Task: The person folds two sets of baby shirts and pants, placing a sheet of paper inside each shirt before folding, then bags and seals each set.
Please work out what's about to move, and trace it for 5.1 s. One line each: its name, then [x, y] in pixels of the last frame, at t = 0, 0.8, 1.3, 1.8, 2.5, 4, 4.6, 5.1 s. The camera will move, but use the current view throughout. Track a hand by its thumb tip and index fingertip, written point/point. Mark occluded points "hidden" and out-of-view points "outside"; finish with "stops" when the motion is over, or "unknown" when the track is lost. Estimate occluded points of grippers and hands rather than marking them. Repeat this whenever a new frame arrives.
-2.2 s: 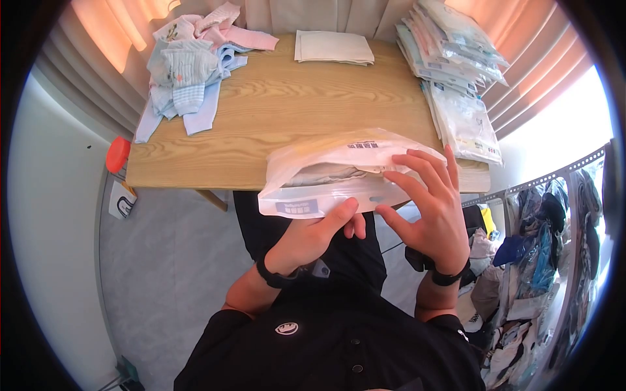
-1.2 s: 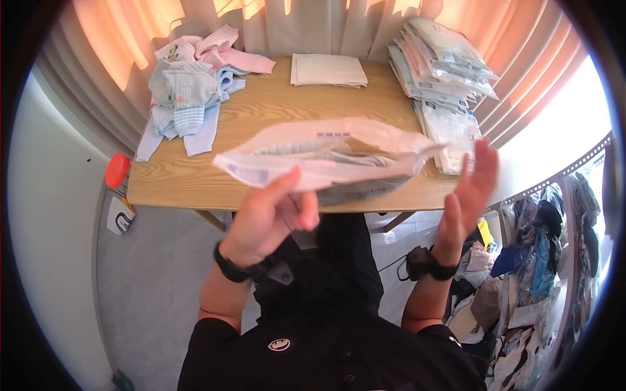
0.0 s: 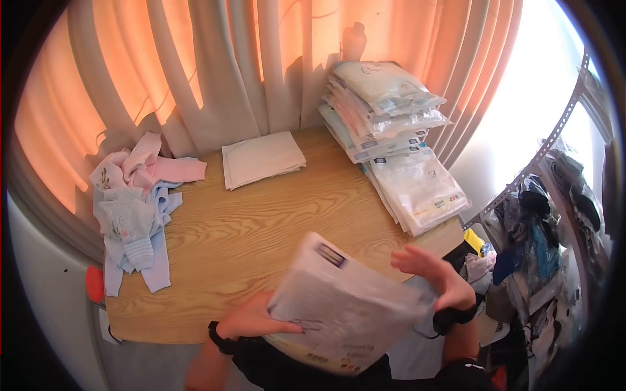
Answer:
translucent plastic garment bag with yellow label: [342, 308] [418, 64] [386, 76] [394, 80] stops
white ribbed baby pants: [125, 215] [125, 215] [125, 215] [125, 215] [119, 215] [311, 294] [352, 299] [342, 251]
left hand: [300, 330]/[300, 296] [299, 261]/[314, 266] [301, 263]/[316, 267] [301, 261]/[314, 261] [144, 229]/[131, 213] [297, 313]/[270, 263] [310, 344]/[305, 286] [299, 312]/[319, 287]
right hand: [436, 310]/[409, 245] [447, 87]/[440, 84] [407, 86]/[409, 87] [374, 230]/[374, 241] [335, 268]/[341, 275] [336, 276]/[335, 255] [373, 301]/[385, 280] [366, 229]/[362, 189]

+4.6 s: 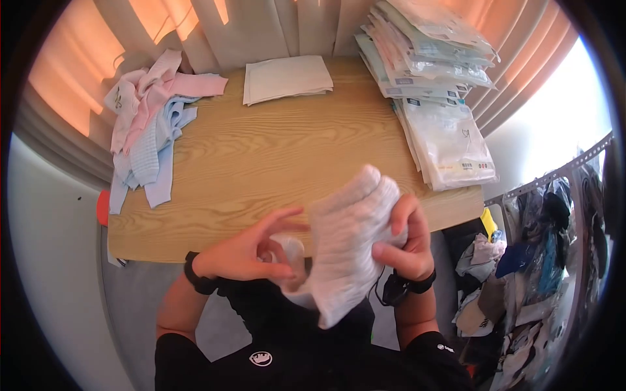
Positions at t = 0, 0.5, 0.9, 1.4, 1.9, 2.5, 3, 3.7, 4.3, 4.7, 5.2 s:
white ribbed baby pants: [347, 239] [347, 176] [312, 165] [272, 51] [299, 224] [299, 216] [304, 188] [296, 132] [301, 176] [305, 177] [308, 183]
left hand: [290, 283]/[302, 214] [287, 242]/[318, 219] [275, 153]/[322, 147] [184, 42]/[200, 27] [238, 222]/[244, 211] [249, 237]/[244, 209] [237, 174]/[233, 167] [209, 123]/[222, 112] [219, 166]/[238, 162] [270, 188]/[261, 165] [266, 167]/[261, 152]
right hand: [373, 248]/[392, 226] [382, 153]/[385, 105] [330, 120]/[306, 88] [389, 41]/[377, 25] [356, 239]/[355, 225] [352, 230]/[367, 201] [361, 184]/[375, 163] [383, 122]/[382, 95] [382, 171]/[378, 153] [352, 190]/[363, 162] [363, 204]/[360, 181]

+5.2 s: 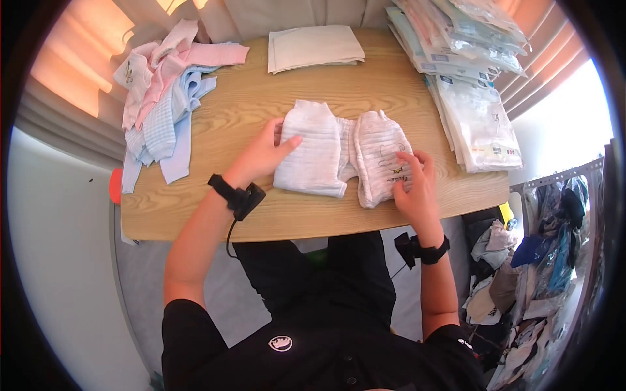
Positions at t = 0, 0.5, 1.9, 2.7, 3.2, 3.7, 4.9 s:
translucent plastic garment bag with yellow label: [489, 17] [489, 17] [224, 173] [219, 175] stops
white ribbed baby pants: [344, 156] [348, 160] [337, 159] [355, 196] [319, 229] [315, 204] [337, 271]
left hand: [298, 138]/[292, 122] [305, 224]/[307, 187] [300, 221]/[297, 196] [307, 224]/[284, 194] [352, 289]/[364, 247] [346, 245]/[334, 203] [194, 193]/[194, 184]
right hand: [400, 181]/[400, 157] [447, 122]/[447, 102] [305, 193]/[301, 179] [403, 189]/[411, 179] [370, 265]/[362, 229] [368, 206]/[350, 188] [361, 289]/[342, 250]

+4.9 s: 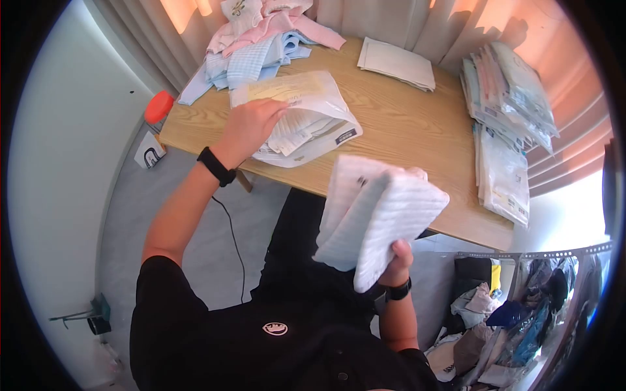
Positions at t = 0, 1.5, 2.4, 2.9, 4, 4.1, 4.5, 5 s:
translucent plastic garment bag with yellow label: [296, 115] [349, 138] [344, 141] [335, 127] [333, 121] stops
white ribbed baby pants: [377, 220] hidden [321, 163] [321, 147] stops
left hand: [283, 113]/[284, 107] [354, 210]/[372, 202] [332, 219]/[332, 193] [334, 214]/[332, 185] [305, 190]/[311, 166] [298, 177]/[298, 149] [301, 179]/[307, 150] [307, 167]/[297, 139]
right hand: [389, 244]/[380, 211] [380, 153]/[368, 141] [355, 141]/[342, 132] [329, 116]/[329, 107] [328, 116]/[328, 98] [323, 119]/[323, 103] [313, 124]/[316, 111] [355, 111]/[355, 104]

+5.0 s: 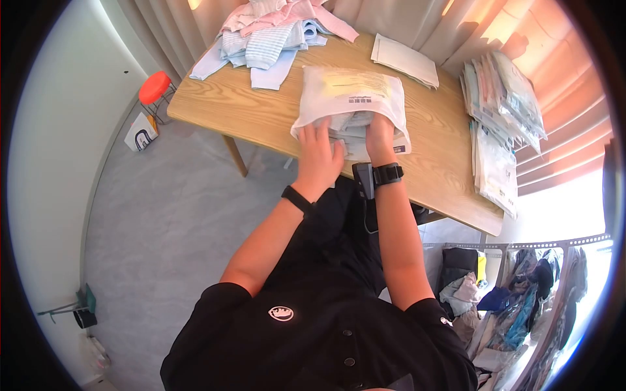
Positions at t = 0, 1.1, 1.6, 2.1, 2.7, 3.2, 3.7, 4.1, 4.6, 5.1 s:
translucent plastic garment bag with yellow label: [352, 106] [356, 100] [353, 102] [355, 103] [353, 109] [353, 108] [362, 115] [375, 108] [364, 108] [364, 104]
white ribbed baby pants: [350, 125] [363, 117] [367, 129] [367, 122] hidden hidden hidden hidden hidden hidden
left hand: [334, 144]/[328, 117] [362, 115]/[366, 101] [354, 115]/[358, 107] [353, 112]/[355, 98] [357, 121]/[357, 106] [350, 108]/[347, 97] [352, 89]/[348, 81] [365, 97]/[358, 87] [362, 103]/[355, 96] [358, 91]/[350, 80]
right hand: [377, 98]/[375, 92] [373, 106]/[364, 99] [388, 106]/[382, 101] [370, 124]/[387, 110] [358, 105]/[360, 97] [360, 118]/[363, 111] [367, 133]/[373, 121] [388, 138]/[394, 127] [374, 104]/[375, 94] [374, 102]/[377, 91]

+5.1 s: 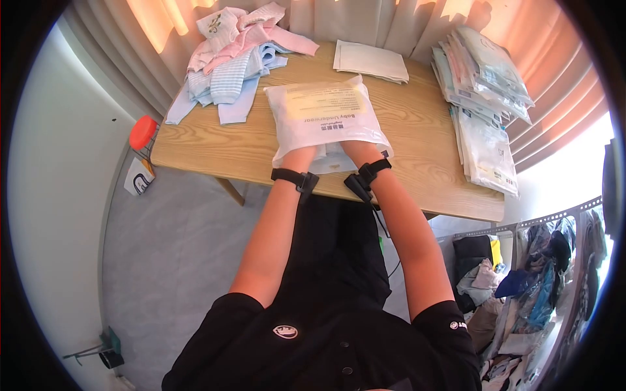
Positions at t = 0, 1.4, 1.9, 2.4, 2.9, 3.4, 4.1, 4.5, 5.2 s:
translucent plastic garment bag with yellow label: [325, 119] [341, 161] [361, 132] [361, 107] [364, 103] [481, 61] [492, 58] [495, 49] [487, 42]
white ribbed baby pants: hidden hidden [366, 116] [388, 96] hidden hidden hidden hidden hidden
left hand: [314, 108]/[305, 98] [329, 231]/[339, 220] [275, 110]/[282, 107] [293, 108]/[289, 71] [341, 107]/[340, 87] [354, 90]/[354, 73] [385, 252]/[386, 253] [371, 246]/[375, 241] [365, 239]/[367, 237]
right hand: [336, 114]/[337, 102] [396, 198]/[406, 183] [443, 116]/[442, 109] [442, 98]/[436, 94] [397, 107]/[397, 56] [534, 74]/[526, 75] [515, 81]/[515, 85] [510, 65]/[513, 69] [514, 67]/[501, 85]

